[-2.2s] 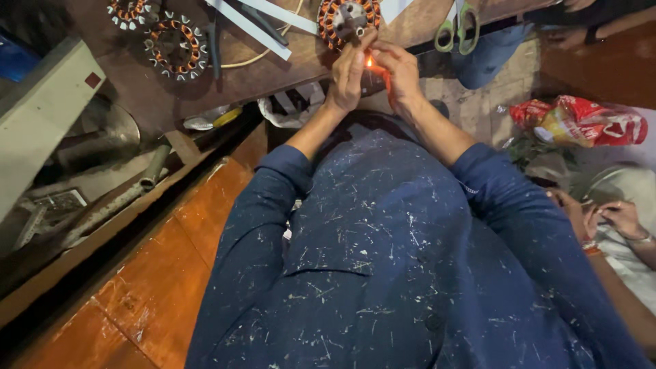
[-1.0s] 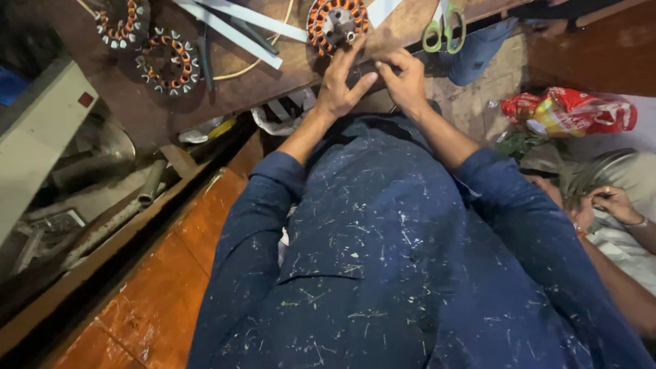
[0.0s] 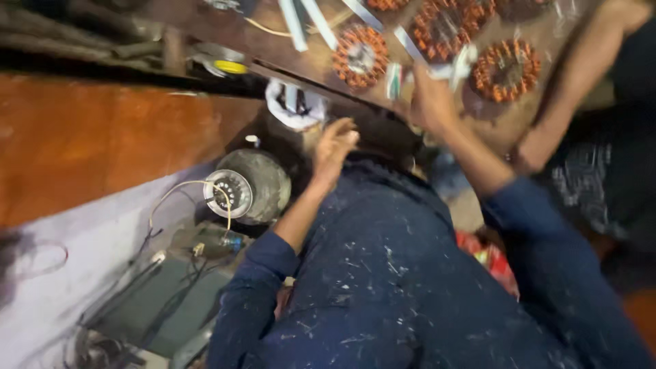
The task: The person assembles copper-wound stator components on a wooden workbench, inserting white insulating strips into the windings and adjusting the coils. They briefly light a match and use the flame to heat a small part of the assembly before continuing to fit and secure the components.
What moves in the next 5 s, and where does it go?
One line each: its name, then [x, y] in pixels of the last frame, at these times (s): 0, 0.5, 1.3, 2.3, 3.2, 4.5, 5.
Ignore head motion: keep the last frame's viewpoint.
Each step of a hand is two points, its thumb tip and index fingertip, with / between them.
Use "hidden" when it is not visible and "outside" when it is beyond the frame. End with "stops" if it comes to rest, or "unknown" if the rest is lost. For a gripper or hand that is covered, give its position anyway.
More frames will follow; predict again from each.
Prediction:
green and white matchbox: [394, 81] [374, 89] [352, 73] [373, 101] [340, 89] hidden hidden
wooden matchstick: hidden hidden hidden hidden [386, 98] [378, 105] [377, 116]
left hand: [354, 135]/[352, 120] [366, 76]/[368, 65] [342, 71]/[336, 67] [380, 107]/[366, 93] [342, 87]/[337, 75] [398, 101]/[379, 77] [388, 105]/[374, 87]
right hand: [399, 99]/[406, 61] [367, 105]/[372, 92] [348, 92]/[351, 87] [387, 119]/[386, 109] [390, 92]/[388, 91] [418, 101]/[397, 84] [405, 100]/[393, 102]

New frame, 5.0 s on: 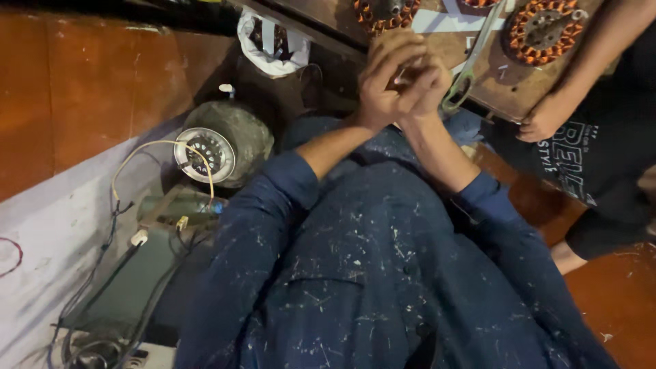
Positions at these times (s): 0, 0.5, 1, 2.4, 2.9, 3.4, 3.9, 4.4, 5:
wooden matchstick: [400, 76] [390, 84] [393, 58] [387, 51] [387, 52] [387, 49] [385, 48] hidden hidden
left hand: [433, 70]/[421, 45] [417, 70]/[404, 47] [408, 62]/[396, 24] [403, 59]/[393, 18] [405, 61]/[394, 21] [404, 58]/[393, 23] stops
right hand: [430, 57]/[416, 59] [418, 63]/[400, 57] [408, 58]/[402, 49] [399, 54]/[395, 40] [400, 55]/[396, 41] [401, 52]/[397, 39] [398, 49]/[395, 37] stops

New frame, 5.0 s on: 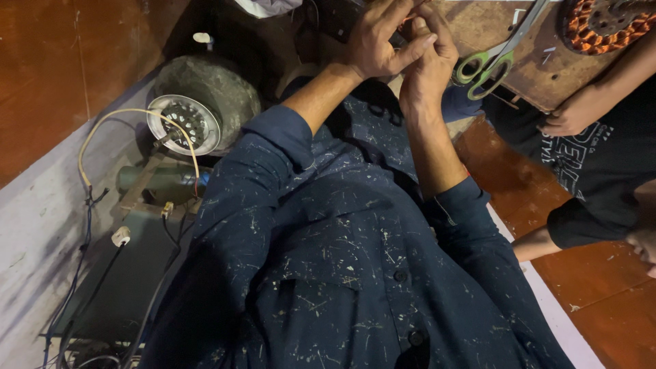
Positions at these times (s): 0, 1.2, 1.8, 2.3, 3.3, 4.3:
wooden matchstick: hidden [407, 20] [407, 15] [421, 12] hidden hidden
right hand: [422, 24]/[419, 7] [426, 29]/[424, 12] [423, 25]/[422, 7] [436, 20]/[439, 3] [544, 42]/[568, 19] [419, 70]/[424, 70]

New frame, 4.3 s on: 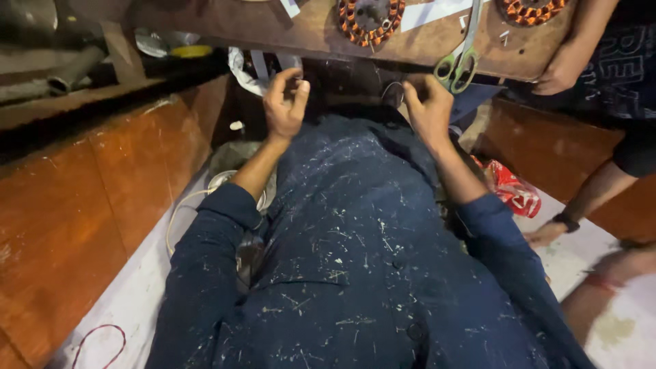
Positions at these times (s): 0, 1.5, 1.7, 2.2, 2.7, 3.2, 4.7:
copper-wound stator: [370, 14] [370, 14] [370, 14] [370, 14] [370, 14] [370, 14] outside
left hand: [304, 82]/[298, 69] [338, 73]/[341, 44] [348, 71]/[360, 41] [341, 76]/[361, 64] [351, 86]/[363, 73] [349, 92]/[359, 74] [377, 35]/[384, 28]
right hand: [403, 85]/[407, 84] [398, 82]/[399, 76] [392, 85]/[397, 78] [359, 88]/[357, 92] [368, 86]/[372, 85] [374, 70]/[369, 81] [391, 44]/[392, 38]

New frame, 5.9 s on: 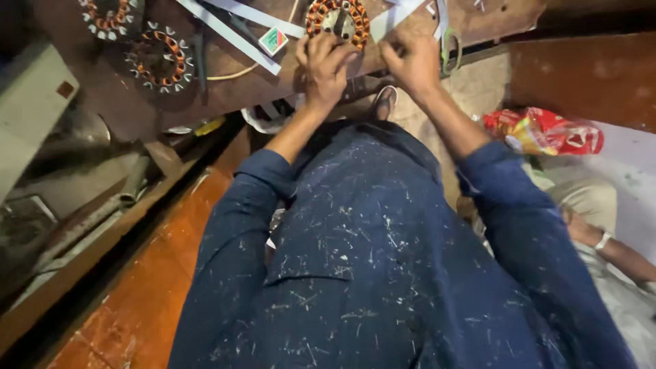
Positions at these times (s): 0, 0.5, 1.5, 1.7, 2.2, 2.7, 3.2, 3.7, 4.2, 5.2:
copper-wound stator: [337, 22] [336, 37] [337, 46] [336, 46] [335, 44] [334, 43] [337, 45] [338, 53] [336, 57] [344, 58]
left hand: [350, 64]/[352, 56] [354, 69]/[354, 63] [330, 85]/[336, 64] [336, 81]/[339, 68] [334, 82]/[309, 56] [327, 66]/[331, 64] [331, 65]/[333, 62] [334, 63]/[337, 59] [332, 65]/[336, 62] [333, 82]/[327, 66]
right hand: [381, 55]/[380, 46] [397, 70]/[396, 66] [338, 99]/[332, 82] [356, 93]/[354, 86] [346, 90]/[341, 65] [349, 95]/[340, 63] [347, 72]/[345, 58] [354, 74]/[342, 47] [352, 71]/[354, 59] [385, 78]/[389, 77]

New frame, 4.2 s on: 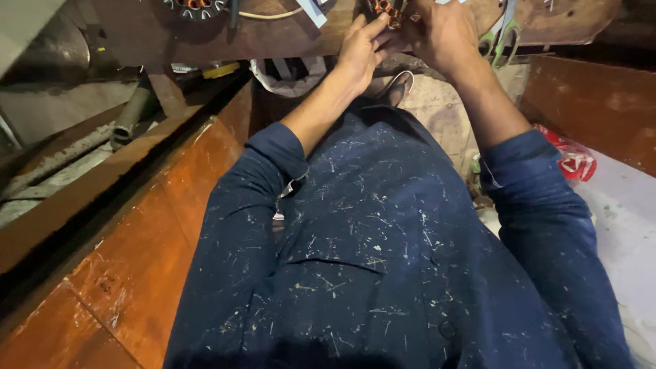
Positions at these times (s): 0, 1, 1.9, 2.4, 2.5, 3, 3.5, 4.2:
copper-wound stator: [390, 7] [396, 12] outside outside outside outside outside [402, 11]
left hand: [383, 16]/[387, 13] [378, 37]/[374, 16] [386, 32]/outside [385, 36]/outside [387, 36]/outside [409, 14]/[410, 5] [399, 11]/[400, 4] outside
right hand: [405, 29]/[411, 14] [438, 46]/[442, 46] [393, 31]/[404, 16] [407, 35]/[430, 22] [404, 31]/[424, 7] [428, 10]/[435, 7] [524, 15]/[525, 24] [478, 125]/[475, 125]

